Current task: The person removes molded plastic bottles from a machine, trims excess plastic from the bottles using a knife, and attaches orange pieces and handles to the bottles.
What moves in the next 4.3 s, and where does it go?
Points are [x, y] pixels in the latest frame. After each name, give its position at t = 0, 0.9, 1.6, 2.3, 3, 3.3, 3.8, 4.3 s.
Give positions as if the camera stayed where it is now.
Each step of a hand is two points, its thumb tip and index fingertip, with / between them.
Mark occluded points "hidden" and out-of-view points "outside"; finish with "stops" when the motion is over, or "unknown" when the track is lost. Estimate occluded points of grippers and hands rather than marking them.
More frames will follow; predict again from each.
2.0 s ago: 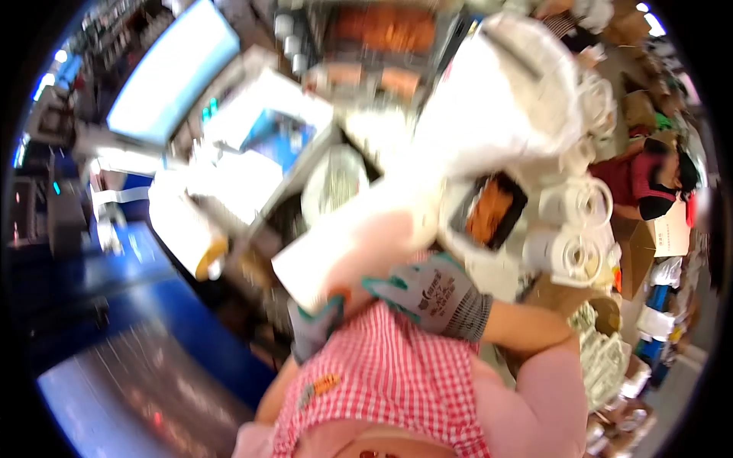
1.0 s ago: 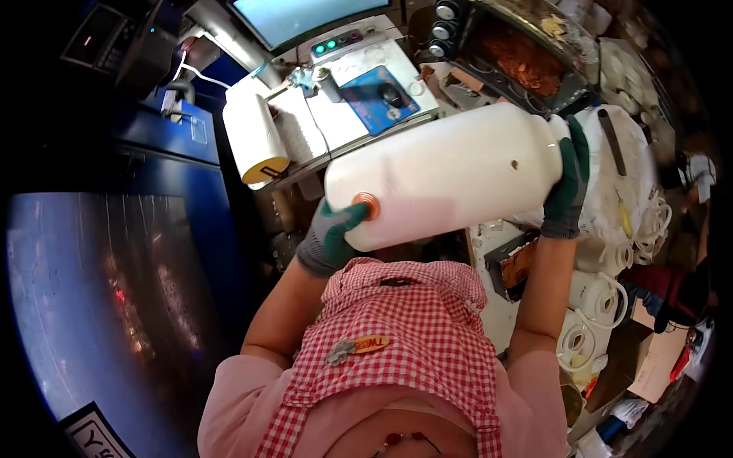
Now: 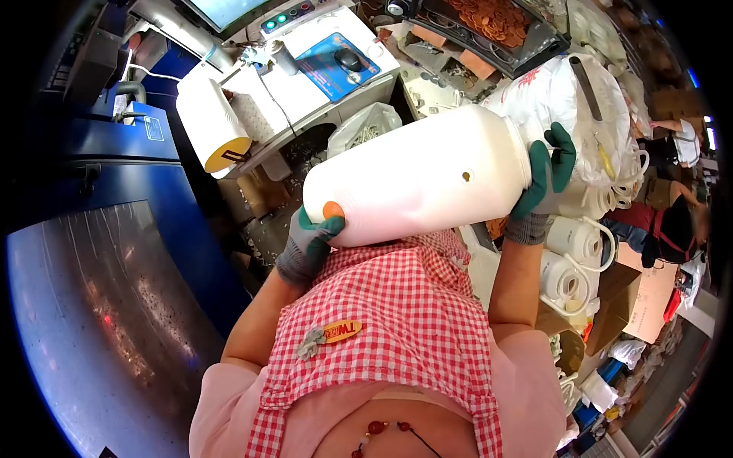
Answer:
white plastic bottle: [418, 175] [347, 121] [346, 147] [199, 108] [205, 117] [204, 117] [204, 118] [211, 122]
white plastic bottle: [213, 121] [213, 121] [203, 115] [272, 239] [271, 230] [280, 228] [277, 227] [291, 209]
left hand: [339, 216]/[338, 196] [350, 174]/[335, 153] [211, 170]/[185, 170] [282, 293]/[282, 286] [284, 281]/[284, 281] [291, 280]/[293, 278] [287, 277]/[291, 277] [288, 267]/[278, 249]
right hand: [536, 144]/[554, 126] [489, 22]/outside [390, 194]/[395, 174] [231, 114]/[227, 94] [246, 131]/[227, 110] [243, 132]/[224, 111] [239, 131]/[221, 112] [300, 158]/[316, 143]

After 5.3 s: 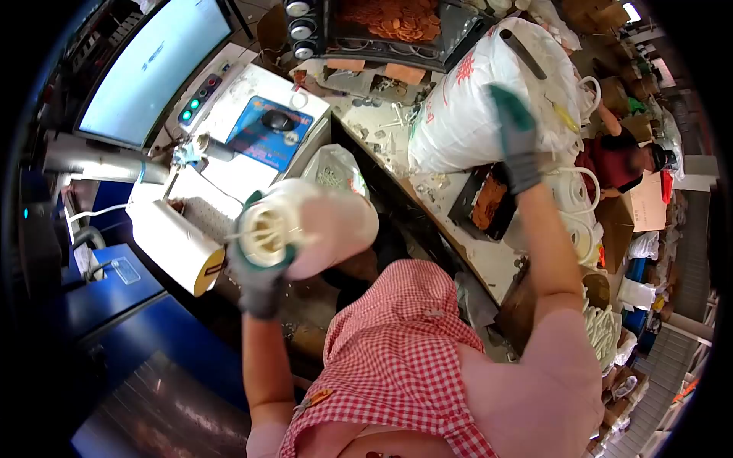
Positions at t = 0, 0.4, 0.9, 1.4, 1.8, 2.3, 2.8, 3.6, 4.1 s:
white plastic bottle: [312, 227] [405, 113] [411, 104] [404, 104] [410, 99] [431, 91] [394, 259] [351, 281] [389, 231]
dark metal rod: [522, 54] [513, 43] [585, 59] [431, 79] [542, 30] [535, 65] stops
yellow-handled knife: [562, 113] [562, 113] [562, 113] [562, 113] [562, 113] [554, 109] [556, 144] [438, 278] [552, 157]
left hand: [291, 241]/[255, 203] [411, 123]/[389, 97] [420, 114]/[400, 87] [419, 112]/[397, 88] [423, 110]/[400, 83] [440, 110]/[419, 70] [429, 266]/[427, 213] [426, 309]/[426, 261] [401, 243]/[381, 189]
right hand: [485, 107]/[480, 91] [511, 50]/[512, 33] [623, 65]/[613, 64] [442, 68]/[445, 73] [551, 32]/[552, 33] [560, 116]/[566, 107] [557, 148]/[551, 129] [448, 290]/[459, 271] [543, 150]/[535, 139]

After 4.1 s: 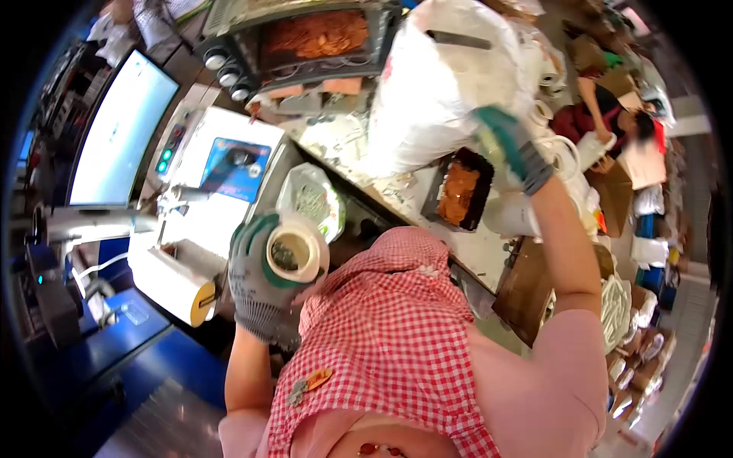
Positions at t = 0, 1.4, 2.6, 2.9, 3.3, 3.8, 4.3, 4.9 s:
white plastic bottle: [298, 258] [367, 176] [326, 230] [343, 238] [463, 290] [568, 352] [583, 353] [542, 361]
yellow-handled knife: [487, 137] hidden hidden [510, 80] stops
white curved plastic handle: hidden hidden hidden hidden hidden hidden [645, 311] [627, 377]
left hand: [315, 265]/[282, 223] [354, 179]/[316, 139] [288, 212]/[288, 187] [297, 220]/[299, 205] [415, 219]/[415, 214] [563, 300]/[556, 290] [609, 310]/[609, 298] [562, 294]/[555, 305]
right hand: [470, 133]/[462, 123] [474, 38]/[474, 33] [310, 231]/[311, 212] [315, 239]/[322, 229] [414, 286]/[428, 268] [552, 365]/[570, 358] [575, 366]/[587, 358] [555, 385]/[578, 353]

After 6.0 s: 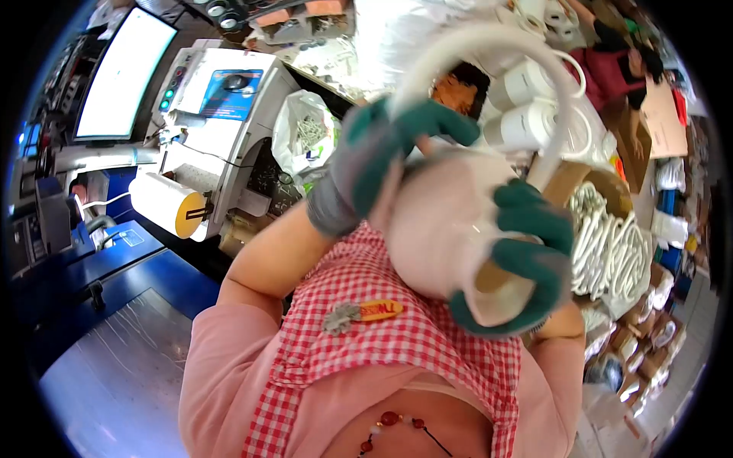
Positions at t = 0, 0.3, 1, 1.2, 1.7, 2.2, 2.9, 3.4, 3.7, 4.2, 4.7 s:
white plastic bottle: [458, 229] [518, 221] [603, 220] [573, 196] [533, 138] [486, 151] stops
white plastic bottle: hidden hidden hidden hidden hidden hidden hidden outside outside outside [93, 285]
white curved plastic handle: [493, 40] [401, 51] [473, 64] [524, 141] [550, 121] [552, 128] stops
blue sliding machine door with steel panel: [120, 361] [120, 361] [120, 361] [120, 361] [120, 361] [136, 434] outside outside outside outside outside
left hand: [408, 105]/[431, 134] [311, 135]/[333, 134] [455, 212]/[450, 204] [532, 208]/[557, 185] [352, 166]/[324, 143] [56, 293]/[61, 295] outside/[203, 445] outside outside outside [135, 412]/[143, 406]
right hand: [461, 275]/[502, 237] [467, 137]/[458, 100] [510, 171]/[511, 135] [547, 195]/[551, 183] [553, 134]/[566, 130] [407, 127]/[411, 113] [169, 350]/[174, 350] outside outside outside [78, 252]/[75, 230]

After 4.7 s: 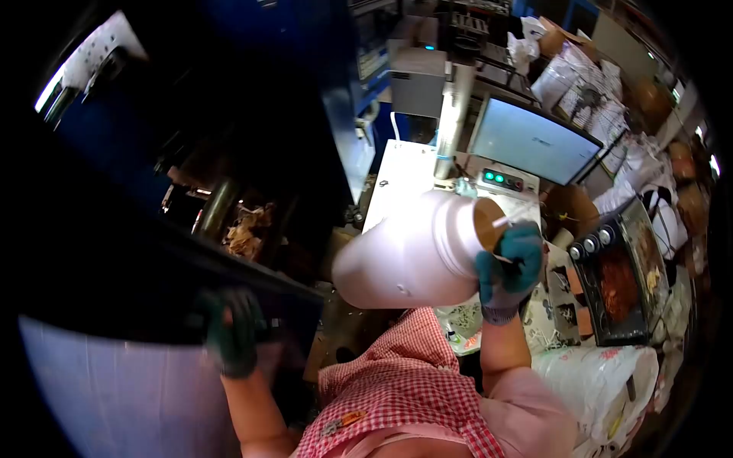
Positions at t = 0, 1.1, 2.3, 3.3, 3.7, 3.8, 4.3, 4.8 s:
white plastic bottle: [415, 252] [524, 331] [517, 333] [524, 331] [526, 317] [530, 313] [513, 307] [511, 309]
blue sliding machine door with steel panel: [155, 366] [210, 223] stops
orange plastic disc: hidden hidden hidden [597, 260] [585, 290] [577, 300] [502, 337] [499, 341]
left hand: [215, 315]/[223, 315] [467, 316]/[472, 304] [500, 336]/[498, 336] [509, 337]/[507, 336] [514, 329]/[510, 321] [516, 325]/[514, 316] [497, 350]/[501, 323] [497, 353]/[499, 333]
right hand: [474, 250]/[503, 253] [590, 382]/[593, 365] [601, 261]/[608, 258] [599, 261]/[603, 257] [591, 295]/[590, 286] [583, 306]/[581, 296] [506, 347]/[517, 334] [502, 350]/[511, 341]

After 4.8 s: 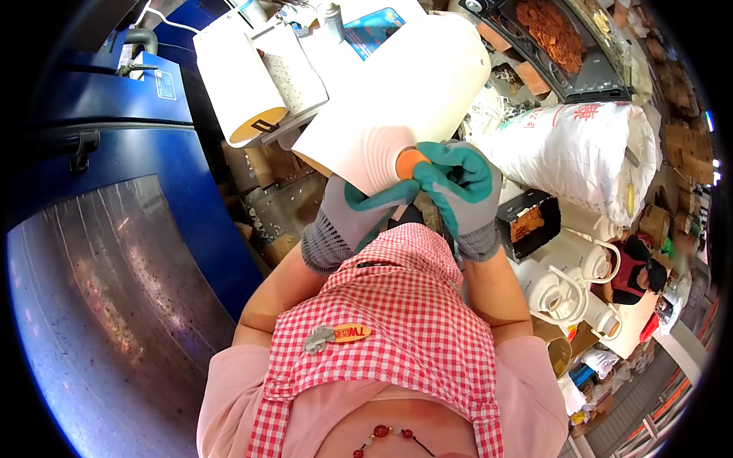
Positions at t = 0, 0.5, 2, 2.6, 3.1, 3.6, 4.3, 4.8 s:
white plastic bottle: [395, 109] [403, 164] [462, 204] [547, 180] [533, 190] [462, 215] [466, 209] [470, 215]
yellow-handled knife: [629, 192] [629, 192] [629, 192] [628, 187] [627, 244] [493, 294] [486, 275] [484, 277]
orange plastic disc: [411, 164] [414, 201] [425, 238] [525, 225] [499, 230] [426, 264] [426, 262] [434, 265]
left hand: [415, 189]/[403, 152] [411, 217]/[405, 191] [410, 229]/[414, 212] [511, 235]/[511, 216] [485, 237]/[483, 214] [405, 269]/[404, 239] [403, 257]/[406, 236] [427, 274]/[416, 246]
right hand: [425, 174]/[431, 155] [430, 202]/[426, 190] [445, 250]/[455, 223] [626, 197]/[635, 191] [630, 254]/[625, 228] [488, 307]/[494, 282] [496, 284]/[490, 262] [494, 292]/[491, 270]

